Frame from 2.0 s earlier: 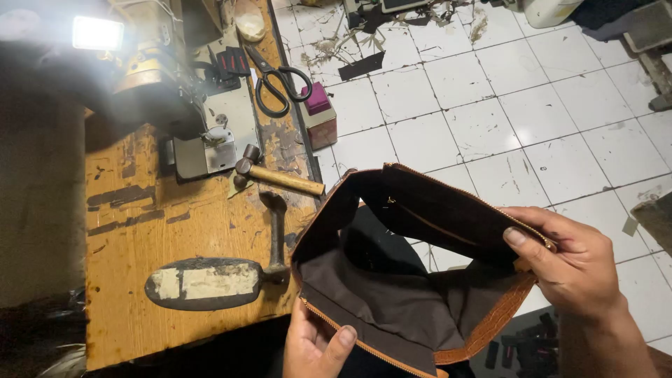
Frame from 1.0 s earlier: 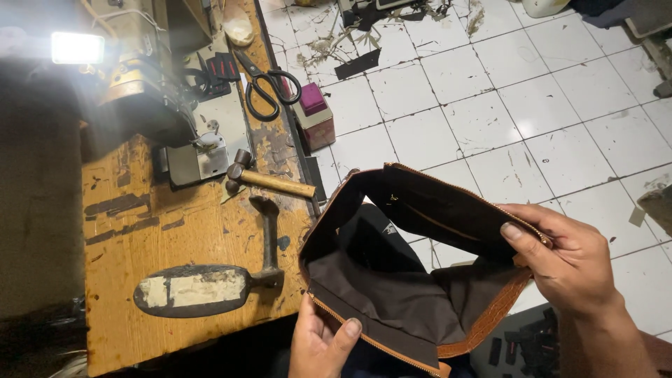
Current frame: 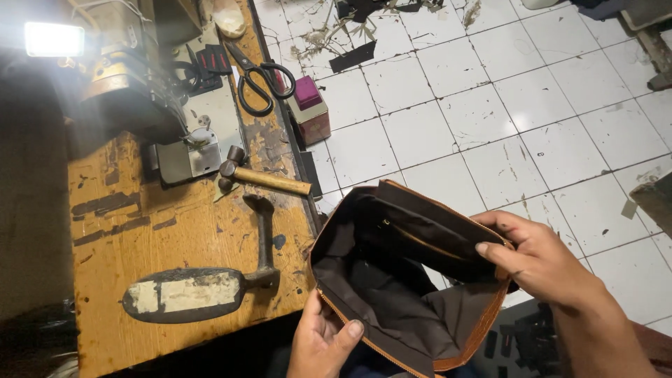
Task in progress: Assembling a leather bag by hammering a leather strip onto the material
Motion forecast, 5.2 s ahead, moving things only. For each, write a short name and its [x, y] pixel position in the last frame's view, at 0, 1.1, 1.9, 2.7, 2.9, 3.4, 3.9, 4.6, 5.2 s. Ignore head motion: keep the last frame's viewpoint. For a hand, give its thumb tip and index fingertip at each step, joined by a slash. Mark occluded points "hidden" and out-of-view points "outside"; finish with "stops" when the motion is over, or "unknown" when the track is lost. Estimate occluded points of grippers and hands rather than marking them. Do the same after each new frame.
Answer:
brown leather bag with dark lining and zipper: [407, 275] [346, 331] [341, 317] [341, 317] [343, 314] [345, 310] [342, 307] [321, 304] [321, 306]
left hand: [357, 321]/[344, 277] outside/[273, 308] [259, 371]/[228, 297] [262, 366]/[237, 292] [270, 365]/[243, 291] [277, 361]/[248, 287] [301, 356]/[259, 282] [336, 340]/[284, 270] [336, 344]/[285, 270]
right hand: [482, 244]/[462, 231] [393, 289]/[367, 282] [420, 297]/[401, 239] [416, 314]/[393, 252] [413, 312]/[393, 252] [416, 314]/[399, 250] [399, 344]/[389, 258] outside/[342, 291] outside/[343, 292]

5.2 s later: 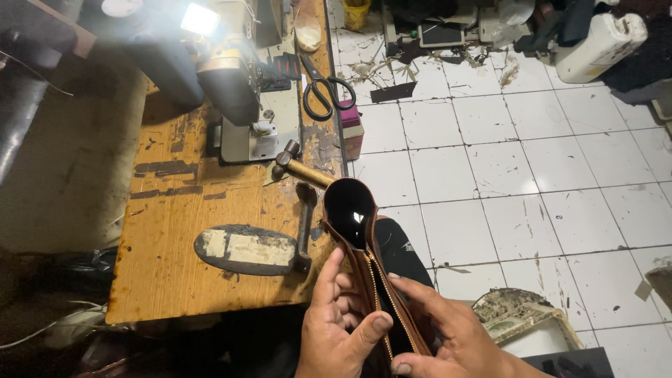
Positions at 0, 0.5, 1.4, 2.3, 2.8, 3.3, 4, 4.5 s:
brown leather bag with dark lining and zipper: [373, 283] [376, 283] [388, 283] [384, 282] [387, 282] [386, 280] [437, 279] [451, 277]
left hand: [386, 316]/[338, 250] [383, 312]/[339, 246] [389, 305]/[346, 246] [394, 300]/[351, 244] [398, 301]/[348, 247] [404, 305]/[351, 251] [396, 291]/[360, 234] [400, 294]/[360, 241]
right hand: [395, 368]/[394, 275] [405, 346]/[397, 271] [413, 329]/[414, 254] [407, 342]/[413, 260] [408, 352]/[413, 264] [409, 364]/[410, 267] [501, 282]/[480, 229] [523, 279]/[509, 220]

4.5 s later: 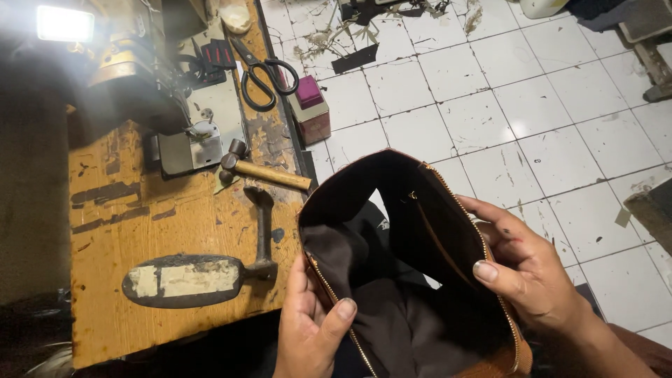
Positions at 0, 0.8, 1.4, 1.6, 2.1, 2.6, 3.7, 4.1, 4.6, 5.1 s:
brown leather bag with dark lining and zipper: [404, 273] [411, 271] [404, 260] [403, 244] [418, 291] [382, 309] [361, 318] [365, 302] [366, 285] [372, 278]
left hand: [349, 303]/[309, 245] [352, 301]/[333, 247] [367, 333]/[359, 275] [404, 370]/[403, 320] [317, 313]/[267, 261] outside/[294, 361] outside/[290, 337] outside/[290, 309] outside/[298, 300] [321, 357]/[283, 286]
right hand: [476, 265]/[461, 199] [480, 262]/[472, 195] [482, 262]/[463, 198] [505, 237]/[476, 206] [544, 272]/[500, 236] [459, 251]/[440, 242] [431, 254]/[423, 255] [441, 244]/[432, 245] [442, 237]/[432, 239] [446, 235]/[437, 234]

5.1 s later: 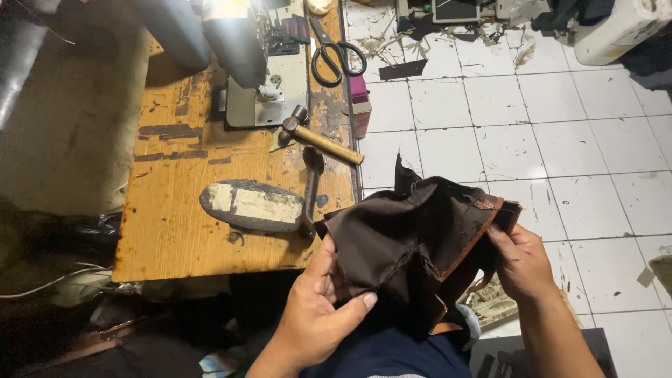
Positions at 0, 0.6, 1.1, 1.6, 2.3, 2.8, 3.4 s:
brown leather bag with dark lining and zipper: [418, 247] [436, 251] [453, 246] [459, 247] [468, 234] [486, 220] [482, 233]
left hand: [372, 296]/[344, 229] [399, 317]/[372, 243] [426, 334]/[418, 264] [417, 340]/[407, 270] [393, 306]/[370, 238] [382, 292]/[361, 226] [366, 286]/[364, 248]
right hand: [491, 227]/[480, 226] [501, 230]/[488, 221] [504, 229]/[491, 220] [513, 226]/[499, 223] [546, 223]/[536, 217] [553, 222]/[542, 213] [547, 216]/[535, 208]

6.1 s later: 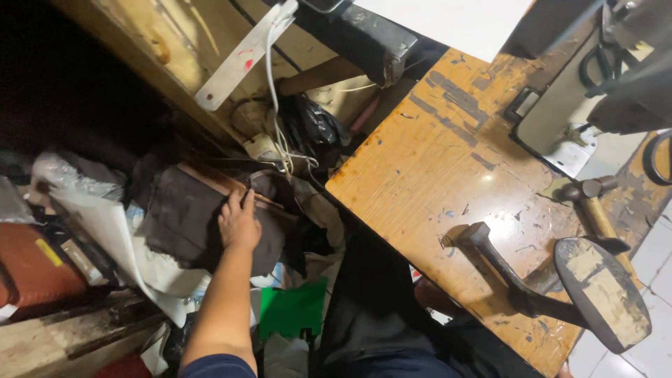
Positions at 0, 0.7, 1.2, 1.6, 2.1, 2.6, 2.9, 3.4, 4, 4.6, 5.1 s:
dark bag lining with tan leather strip: [210, 218] [251, 249] outside outside outside outside outside outside outside outside outside
left hand: [258, 224]/[255, 196] [240, 269]/[242, 260] outside outside outside outside [415, 359]/[398, 349] [447, 376]/[449, 349] outside outside outside

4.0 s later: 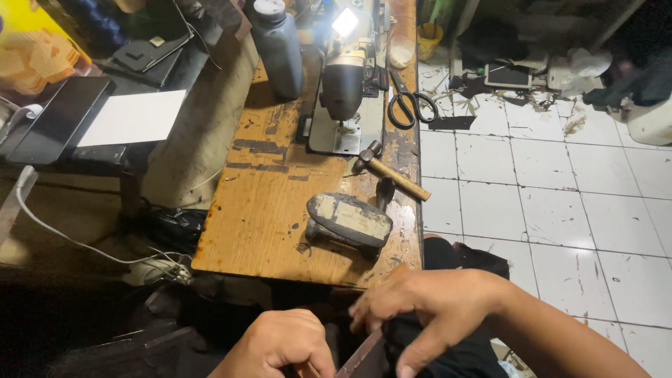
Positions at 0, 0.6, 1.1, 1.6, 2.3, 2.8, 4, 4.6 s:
dark bag lining with tan leather strip: [362, 357] [338, 308] [382, 305] [399, 260] [387, 234] [381, 229] [389, 216] [391, 235]
hammer with wooden handle: [390, 172] [390, 172] [390, 172] [390, 172] [390, 172] [390, 172] [396, 168] [424, 166]
left hand: [321, 374]/outside [377, 362]/outside [339, 323]/[322, 331] [350, 259]/[346, 244] [344, 232]/[339, 210] [345, 226]/[342, 214] [344, 229]/[342, 213] [344, 234]/[341, 214]
right hand: [405, 374]/[375, 342] [418, 356]/[404, 362] [446, 296]/[437, 284] [388, 235]/[386, 218] [371, 200]/[361, 181] [361, 191]/[346, 174] [401, 168]/[408, 163] [406, 173]/[425, 171]

